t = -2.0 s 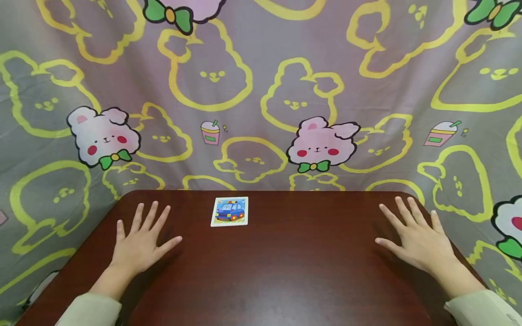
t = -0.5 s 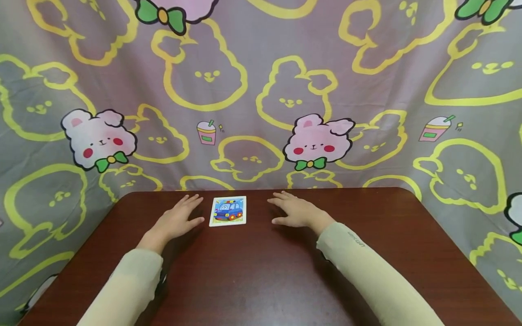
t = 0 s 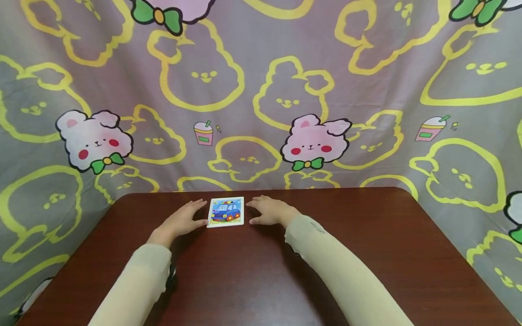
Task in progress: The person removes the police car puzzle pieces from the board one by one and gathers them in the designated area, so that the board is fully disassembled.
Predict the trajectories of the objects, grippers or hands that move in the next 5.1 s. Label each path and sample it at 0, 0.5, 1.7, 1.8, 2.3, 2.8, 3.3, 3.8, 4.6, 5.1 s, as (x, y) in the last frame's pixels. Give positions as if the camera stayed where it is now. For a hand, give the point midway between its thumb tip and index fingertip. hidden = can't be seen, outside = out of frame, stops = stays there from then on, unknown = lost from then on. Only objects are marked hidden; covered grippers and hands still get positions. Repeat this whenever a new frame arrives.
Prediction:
white police car puzzle board: (226, 212) (226, 212) (243, 222) (244, 223) (251, 232) (260, 244) (272, 258) (279, 272) stops
rainbow corner puzzle piece: (217, 204) (217, 204) (233, 215) (233, 216) (240, 223) (248, 235) (258, 247) (264, 259) stops
siren lights puzzle piece: (228, 203) (227, 203) (243, 213) (243, 214) (251, 222) (259, 233) (270, 245) (277, 258) (279, 260) hidden
blue sky corner puzzle piece: (237, 204) (237, 204) (253, 213) (254, 215) (261, 222) (270, 233) (281, 245) (289, 258) (291, 258) hidden
car hood and eyes puzzle piece: (216, 212) (217, 212) (233, 224) (234, 225) (241, 233) (248, 246) (259, 259) (265, 272) stops
left hand: (205, 211) (211, 216) (226, 229) (228, 231) (235, 241) (244, 255) (253, 270) (259, 285) (261, 274) (260, 275)
right hand: (248, 213) (243, 214) (260, 227) (261, 229) (270, 239) (279, 251) (292, 266) (301, 283) (280, 261) (265, 263)

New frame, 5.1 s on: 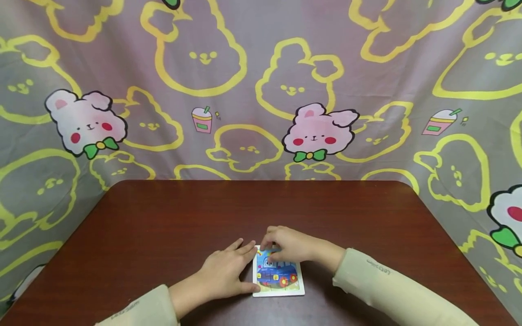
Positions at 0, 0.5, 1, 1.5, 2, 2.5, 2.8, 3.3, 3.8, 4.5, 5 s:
rainbow corner puzzle piece: (263, 255) (263, 255) (263, 255) (263, 254) (264, 254) (263, 253) (263, 254) (262, 254) (268, 251) (296, 242) (318, 237)
right hand: (264, 257) (265, 257) (265, 257) (268, 253) (266, 252) (262, 256) (262, 257) (261, 252) (267, 249) (295, 241) (317, 235)

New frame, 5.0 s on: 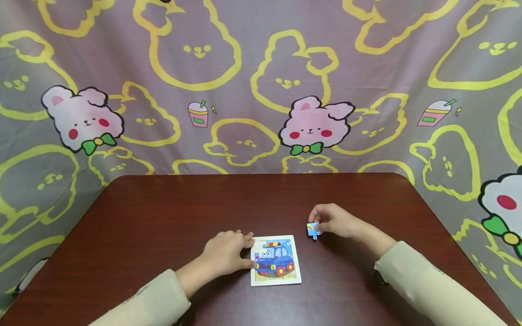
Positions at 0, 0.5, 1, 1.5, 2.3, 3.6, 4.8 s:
siren lights puzzle piece: hidden hidden hidden (274, 245) (272, 244) (271, 243) (293, 233)
right hand: (313, 227) (320, 227) (316, 227) (278, 239) (266, 252) (267, 247) (290, 232)

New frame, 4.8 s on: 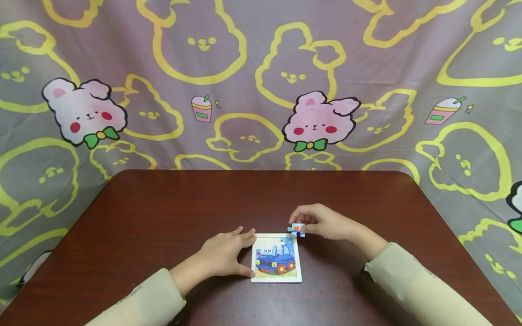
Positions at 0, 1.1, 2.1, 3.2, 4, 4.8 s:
siren lights puzzle piece: (297, 230) (341, 225) (343, 230) stops
right hand: (294, 229) (339, 223) (343, 225) (284, 248) stops

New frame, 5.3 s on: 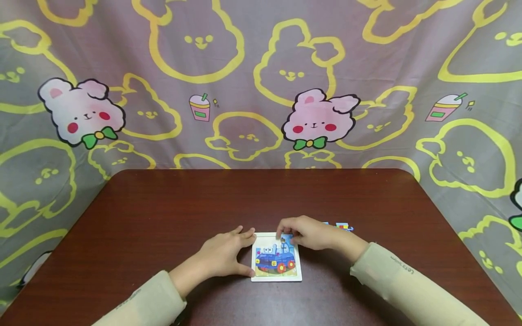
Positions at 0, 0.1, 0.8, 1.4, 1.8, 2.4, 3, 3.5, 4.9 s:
blue sky corner puzzle piece: (288, 240) (288, 240) (294, 237) (319, 231) (336, 228) (357, 226) stops
right hand: (283, 242) (283, 241) (290, 236) (314, 229) (333, 225) (352, 222) (359, 224) (357, 223) (299, 232)

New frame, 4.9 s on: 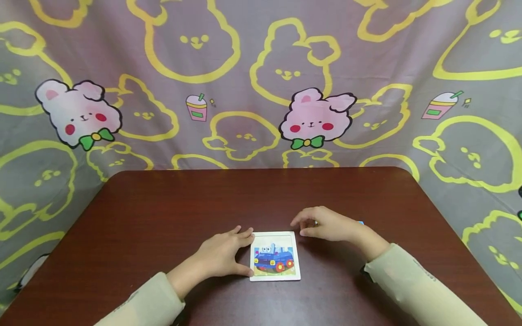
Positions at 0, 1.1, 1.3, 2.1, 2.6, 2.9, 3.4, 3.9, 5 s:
car hood and eyes puzzle piece: (262, 254) (262, 254) (262, 254) (262, 254) (262, 252) (262, 252) (263, 254) (274, 246) (317, 235)
right hand: (297, 231) (267, 254) (267, 254) (268, 253) (267, 252) (265, 251) (266, 253) (274, 243) (321, 233)

